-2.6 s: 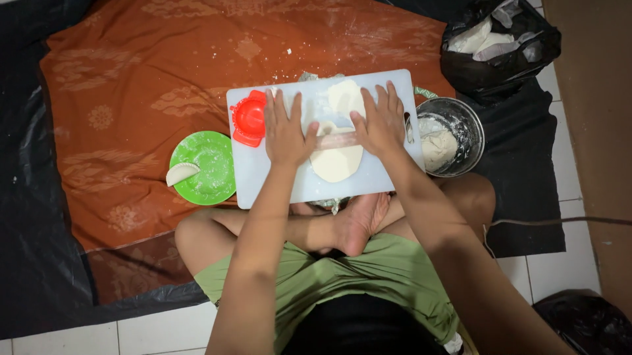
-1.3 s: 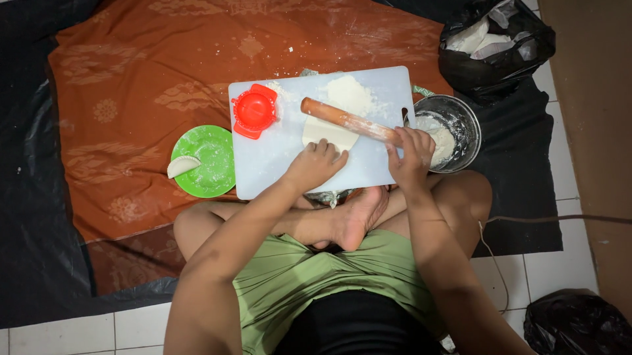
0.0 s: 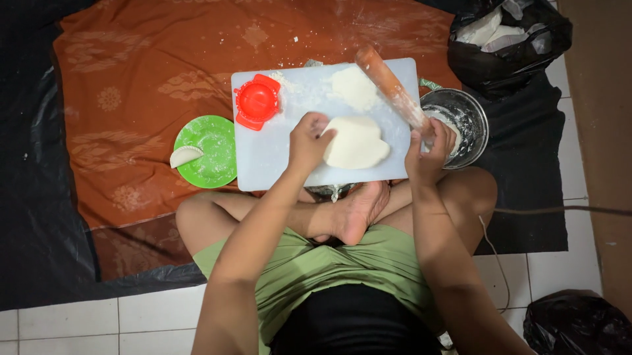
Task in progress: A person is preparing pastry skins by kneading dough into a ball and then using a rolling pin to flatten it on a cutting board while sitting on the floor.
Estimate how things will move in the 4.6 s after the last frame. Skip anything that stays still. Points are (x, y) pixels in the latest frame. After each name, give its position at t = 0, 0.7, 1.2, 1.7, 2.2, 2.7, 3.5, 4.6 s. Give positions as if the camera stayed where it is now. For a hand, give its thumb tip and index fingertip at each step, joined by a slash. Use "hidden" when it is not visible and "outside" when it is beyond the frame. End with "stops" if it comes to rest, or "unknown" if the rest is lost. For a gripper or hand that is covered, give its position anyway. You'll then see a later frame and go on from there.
wooden rolling pin: (397, 95) (343, 154) (344, 141) (343, 120) (345, 150) (360, 87) stops
flat round dough sheet: (354, 142) (339, 141) (341, 140) (338, 140) (340, 145) (340, 145) (347, 140) (393, 142)
red plastic dumpling mold: (257, 102) (257, 102) (257, 102) (257, 102) (257, 102) (257, 102) (257, 102) (300, 124)
left hand: (334, 132)/(326, 121) (326, 146)/(308, 127) (324, 124)/(303, 101) (313, 77)/(292, 55) (315, 140)/(298, 116) (332, 152)/(310, 121) (343, 124)/(336, 129) (303, 149)/(298, 141)
right hand: (414, 130)/(429, 120) (366, 160)/(367, 148) (368, 131)/(377, 105) (368, 83)/(385, 59) (370, 161)/(378, 132) (385, 108)/(384, 89) (390, 136)/(374, 139) (440, 132)/(402, 120)

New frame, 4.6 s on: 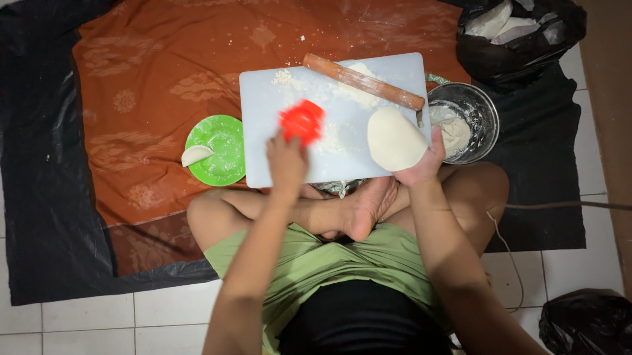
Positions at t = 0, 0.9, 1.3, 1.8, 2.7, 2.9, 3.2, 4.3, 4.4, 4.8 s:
flat round dough sheet: (396, 139) (343, 142) (342, 141) (341, 139) (341, 147) (341, 147) (351, 155) (346, 154) (345, 152) (343, 149)
red plastic dumpling mold: (301, 123) (328, 139) (341, 146) (343, 137) hidden hidden hidden (345, 148) stops
left hand: (305, 149)/(300, 140) (321, 130)/(325, 121) (329, 141)/(317, 122) (318, 148)/(306, 135) (336, 153)/(308, 135) (332, 152)/(308, 134) (338, 152)/(325, 125) (339, 144)/(332, 140) (337, 141)/(328, 137) (338, 146)/(324, 139)
right hand: (444, 127)/(405, 116) (367, 149)/(382, 128) (363, 142)/(369, 131) (371, 144)/(373, 135) (345, 135)/(355, 109) (345, 140)/(353, 111) (350, 149)/(336, 124) (350, 148)/(365, 117) (351, 150)/(362, 119) (351, 150)/(368, 117)

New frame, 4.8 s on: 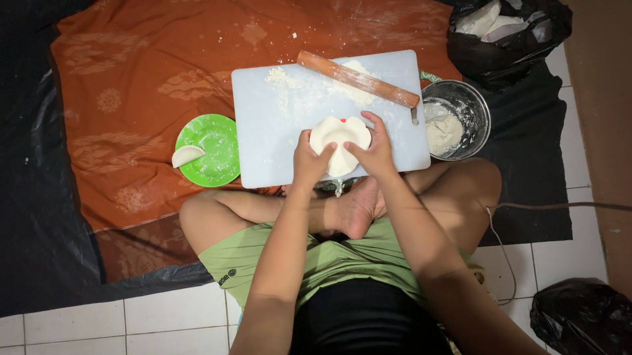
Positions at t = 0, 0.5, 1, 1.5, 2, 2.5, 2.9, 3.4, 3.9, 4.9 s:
flat round dough sheet: (340, 145) (340, 144) (339, 150) (341, 159) (340, 161) (339, 154) (338, 144) (339, 142) (340, 145) (344, 155)
red plastic dumpling mold: (341, 141) (341, 141) (339, 147) (342, 155) (340, 156) (339, 151) (338, 141) (339, 141) (340, 143) (344, 152)
left hand: (334, 142)/(320, 135) (332, 142)/(319, 133) (333, 138)/(322, 137) (340, 148)/(331, 143) (340, 148)/(332, 141) (335, 144)/(328, 142) (329, 147)/(311, 125) (339, 154)/(313, 121) (330, 151)/(307, 123) (337, 150)/(329, 144)
right hand: (347, 145)/(365, 112) (346, 156)/(360, 110) (351, 151)/(354, 120) (343, 146)/(356, 124) (345, 149)/(355, 128) (345, 144)/(360, 122) (351, 143)/(367, 116) stops

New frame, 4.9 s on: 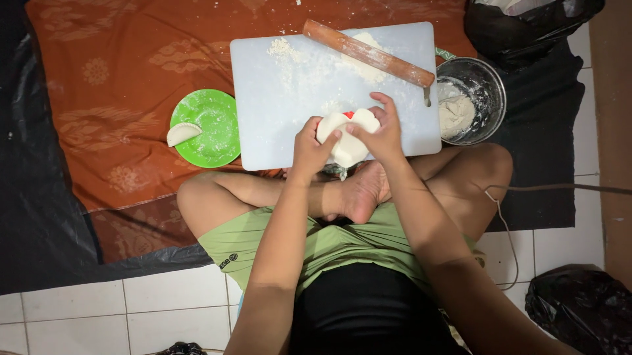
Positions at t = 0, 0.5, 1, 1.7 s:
left hand: (339, 131)/(331, 125) (339, 123)/(328, 118) (339, 130)/(330, 123) (349, 146)/(325, 104)
right hand: (348, 128)/(375, 94) (358, 127)/(380, 90) (350, 128)/(377, 90) (358, 145)/(373, 92)

